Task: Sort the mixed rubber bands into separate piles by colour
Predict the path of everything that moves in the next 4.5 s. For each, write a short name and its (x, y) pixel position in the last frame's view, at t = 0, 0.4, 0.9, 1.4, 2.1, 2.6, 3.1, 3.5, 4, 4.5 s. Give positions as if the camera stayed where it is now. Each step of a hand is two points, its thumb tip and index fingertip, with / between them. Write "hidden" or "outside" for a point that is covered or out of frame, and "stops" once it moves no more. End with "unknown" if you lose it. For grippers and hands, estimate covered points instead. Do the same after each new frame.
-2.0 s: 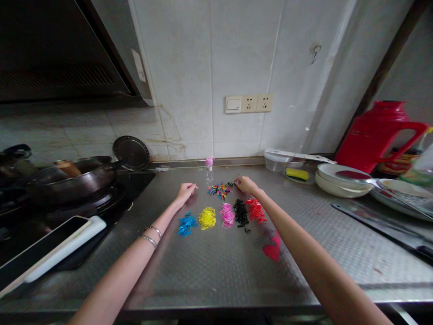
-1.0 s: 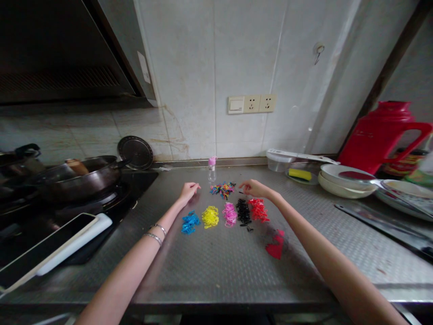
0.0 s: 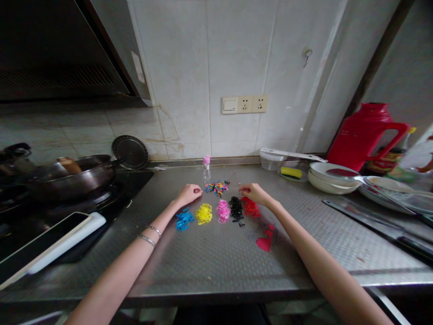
black rubber band: hidden hidden hidden hidden hidden hidden (227, 182) (226, 182) (226, 188) (234, 194)
left hand: (202, 192)/(202, 194) (208, 194)/(207, 195) (207, 192)/(208, 193) (189, 198)/(191, 199) (184, 198)/(183, 199) (182, 185)/(181, 191) stops
right hand: (245, 193)/(239, 192) (245, 193)/(239, 192) (246, 193)/(240, 192) (247, 192)/(242, 191) (249, 190)/(244, 190) (246, 193)/(242, 191) (229, 188)/(226, 181) (229, 188)/(225, 181) (229, 194)/(222, 189) (237, 196)/(233, 194)

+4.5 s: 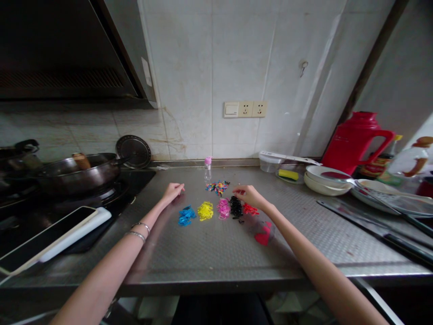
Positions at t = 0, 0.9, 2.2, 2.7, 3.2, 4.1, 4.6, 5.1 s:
blue rubber band: hidden (207, 187) (185, 207) hidden hidden hidden hidden hidden
black rubber band: hidden hidden hidden hidden hidden (226, 182) (229, 182) (233, 188)
left hand: (184, 185)/(184, 191) (206, 189)/(207, 190) (185, 207)/(185, 209) (184, 198)/(184, 202) (187, 195)/(187, 198) stops
right hand: (237, 194)/(233, 193) (243, 196)/(238, 194) (247, 194)/(241, 192) (247, 194)/(242, 193) (245, 193)/(240, 191) (229, 183)/(226, 183) (231, 180)/(229, 181) (233, 185)/(232, 186)

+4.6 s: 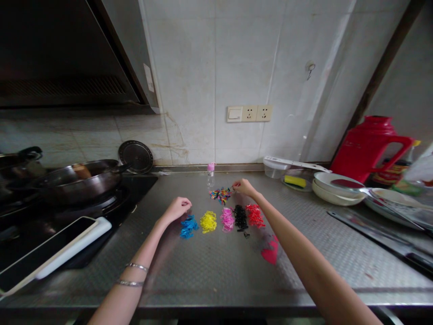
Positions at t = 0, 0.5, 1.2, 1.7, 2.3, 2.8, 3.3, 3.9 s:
black rubber band: (233, 189) (238, 197) hidden hidden hidden hidden hidden hidden
left hand: (191, 205)/(192, 208) (192, 206)/(193, 208) (199, 204)/(201, 205) (229, 206)/(235, 208) (225, 207)/(230, 211) (220, 199)/(226, 202) (224, 203)/(222, 203) (232, 200)/(233, 201)
right hand: (235, 188)/(233, 188) (238, 194)/(236, 195) (242, 203)/(241, 204) (244, 203)/(241, 203) (243, 202)/(240, 202) (243, 202)/(239, 201) (246, 200)/(241, 199) (250, 196)/(245, 194)

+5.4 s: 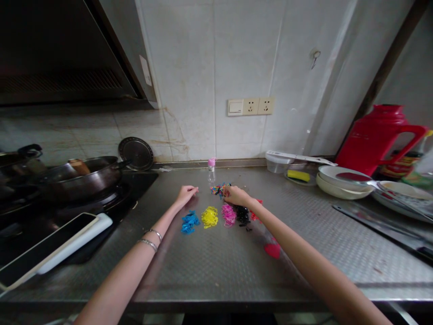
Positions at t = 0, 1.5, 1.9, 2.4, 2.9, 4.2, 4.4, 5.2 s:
blue rubber band: hidden (221, 195) (205, 197) (190, 211) hidden hidden hidden hidden
pink rubber band: hidden hidden hidden hidden hidden (221, 191) (217, 192) (219, 200)
left hand: (198, 188)/(198, 193) (220, 197)/(222, 199) (205, 197)/(207, 199) (188, 211)/(190, 211) (198, 190)/(197, 193) (204, 193)/(204, 191) (215, 199)/(214, 193) (220, 201)/(221, 202)
right hand: (226, 198)/(224, 195) (244, 193)/(240, 193) (244, 193)/(240, 193) (237, 196)/(233, 195) (228, 196)/(229, 197) (224, 191)/(223, 192) (221, 193)/(219, 194) (228, 189)/(226, 191)

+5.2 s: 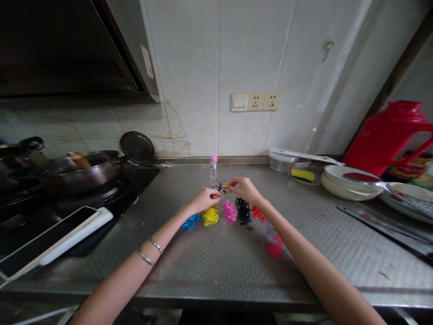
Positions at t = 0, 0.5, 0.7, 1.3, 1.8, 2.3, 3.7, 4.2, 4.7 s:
left hand: (221, 199)/(222, 199) (225, 203)/(225, 201) (208, 191)/(209, 193) (202, 190)/(203, 192) (213, 190)/(214, 190) (211, 186)/(212, 187) (190, 191)/(189, 193) stops
right hand: (229, 187)/(228, 188) (230, 188)/(228, 188) (227, 193)/(225, 192) (226, 192)/(224, 192) (240, 187)/(238, 186) (243, 186)/(240, 186) (235, 193)/(233, 192) (234, 191)/(234, 191) (233, 189)/(232, 189)

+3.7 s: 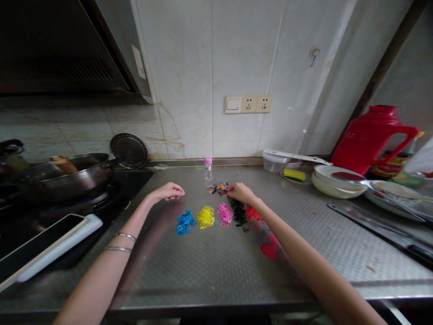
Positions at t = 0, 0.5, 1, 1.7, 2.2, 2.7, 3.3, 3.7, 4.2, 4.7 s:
yellow rubber band: hidden (226, 190) (227, 189) (196, 209) hidden hidden hidden hidden hidden hidden
red rubber band: hidden hidden hidden hidden hidden (228, 183) (250, 186) (249, 195) hidden hidden
red rubber band: hidden hidden hidden hidden hidden hidden (225, 191) (225, 191) (231, 191) (253, 202)
left hand: (185, 194)/(184, 196) (185, 195)/(185, 196) (186, 194)/(185, 196) (187, 194)/(186, 195) (202, 190)/(202, 192) (221, 191)/(223, 191) (225, 193)/(225, 194) (225, 192)/(224, 194) (231, 190)/(231, 191) (253, 203)/(254, 203)
right hand: (230, 195)/(228, 193) (230, 193)/(229, 193) (228, 191)/(228, 191) (198, 210)/(194, 209) (232, 187)/(229, 186) (232, 184)/(229, 184) (253, 188)/(250, 189) (252, 196)/(251, 195) (252, 191)/(251, 190) (251, 185)/(250, 185)

